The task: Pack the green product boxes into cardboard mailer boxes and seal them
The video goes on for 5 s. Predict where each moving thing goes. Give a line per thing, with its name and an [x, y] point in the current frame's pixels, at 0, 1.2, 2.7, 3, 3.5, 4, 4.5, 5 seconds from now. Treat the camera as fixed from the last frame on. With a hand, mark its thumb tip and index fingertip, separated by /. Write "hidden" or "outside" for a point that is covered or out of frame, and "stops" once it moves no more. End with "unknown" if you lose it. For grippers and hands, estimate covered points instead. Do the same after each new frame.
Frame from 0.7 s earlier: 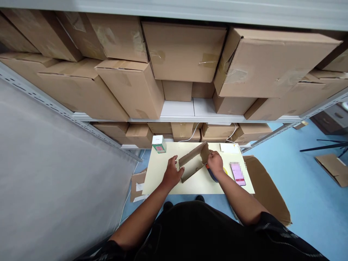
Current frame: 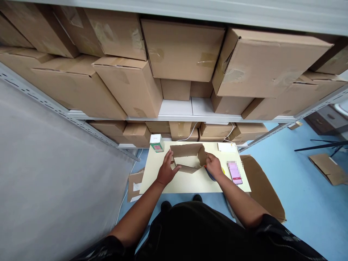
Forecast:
left hand: [180, 166]/[174, 151] [178, 164]/[176, 150] [179, 162]/[180, 155] [179, 163]/[180, 156] [179, 163]/[178, 157] [180, 160]/[177, 156] [179, 158]/[175, 148] [180, 160]/[178, 160]
right hand: [208, 158]/[204, 152] [203, 163]/[205, 151] [199, 172]/[200, 168] [199, 169]/[193, 160] [200, 166]/[199, 164] [201, 159]/[201, 158] [200, 158]/[203, 151] [200, 158]/[204, 149]

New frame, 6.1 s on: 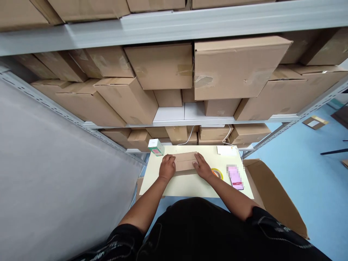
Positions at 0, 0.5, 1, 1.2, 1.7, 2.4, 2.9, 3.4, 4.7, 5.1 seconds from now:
brown cardboard mailer box: [185, 162] [186, 163] [186, 164] [186, 165] [182, 167] [177, 169] stops
orange and blue tape dispenser: [216, 174] [211, 174] [210, 171] [212, 169] [183, 158] [179, 158] [177, 158] [177, 159] [179, 161] [178, 161]
left hand: [173, 163]/[177, 159] [173, 163]/[177, 159] [174, 164]/[178, 161] [174, 164]/[178, 160] [172, 163]/[177, 160] [169, 152]/[171, 156] [169, 158]/[169, 159] [166, 158]/[166, 160] [169, 162]/[169, 164] [168, 163]/[168, 161]
right hand: [196, 162]/[195, 155] [209, 180]/[210, 177] [210, 177]/[212, 178] [214, 172]/[215, 174] [187, 156]/[191, 159] [178, 157]/[186, 159] [175, 157]/[184, 159] [172, 158]/[183, 160] [174, 162]/[186, 162] [174, 163]/[186, 162]

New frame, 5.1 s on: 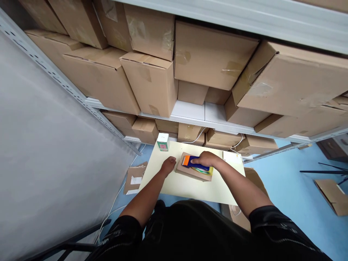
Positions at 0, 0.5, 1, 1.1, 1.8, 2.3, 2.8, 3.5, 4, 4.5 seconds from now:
brown cardboard mailer box: [193, 170] [194, 169] [195, 169] [194, 168] [197, 165] stops
orange and blue tape dispenser: [196, 164] [196, 163] [202, 163] [205, 164] [236, 172] [234, 174] [225, 173] [218, 177] [218, 174] [219, 174]
left hand: [177, 161]/[176, 159] [183, 173]/[187, 152] [183, 173]/[187, 152] [183, 172]/[187, 152] [182, 172]/[187, 152] [182, 172]/[187, 152] [182, 173]/[187, 152] [182, 172]/[187, 151] [184, 174]/[186, 151] [178, 154]/[180, 156]
right hand: [189, 164]/[199, 164] [189, 162]/[199, 162] [195, 162]/[206, 163] [198, 162]/[208, 164] [233, 171]/[240, 174] [229, 172]/[237, 174] [219, 171]/[228, 173] [214, 172]/[220, 175] [214, 176]/[217, 177] [219, 164]/[214, 168]

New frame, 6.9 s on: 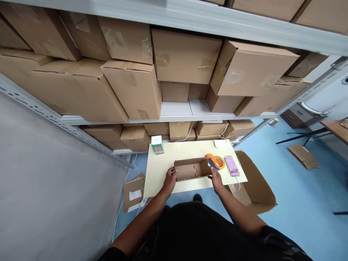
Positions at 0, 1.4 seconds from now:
brown cardboard mailer box: [192, 169] [193, 161]

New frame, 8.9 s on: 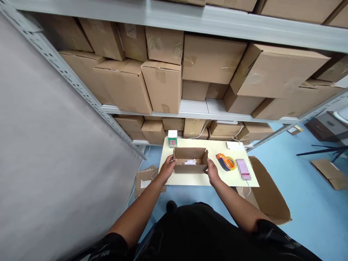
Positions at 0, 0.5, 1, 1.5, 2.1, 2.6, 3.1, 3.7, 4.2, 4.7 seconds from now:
brown cardboard mailer box: [190, 160] [192, 157] [192, 161] [192, 161] [192, 161] [192, 161] [193, 159] [192, 156] [193, 157] [178, 160]
green and white product box: [172, 138] [172, 138] [172, 138] [172, 137] [191, 148] [192, 155] [192, 157] [190, 157] [190, 157] [177, 160]
left hand: [176, 158]/[175, 155] [175, 145]/[173, 145] [174, 142]/[174, 128] [170, 138]/[168, 128] [183, 147]/[180, 141] [184, 157]/[181, 150] [183, 160]/[181, 157] [179, 157]/[177, 155] [175, 156]/[180, 156] [158, 166]/[163, 162]
right hand: [208, 159]/[204, 159] [208, 155]/[205, 155] [212, 152]/[209, 152] [212, 150]/[211, 148] [205, 143]/[204, 142] [207, 155]/[204, 152] [204, 159]/[205, 159] [207, 156]/[206, 155] [211, 156]/[204, 158] [198, 157]/[193, 158]

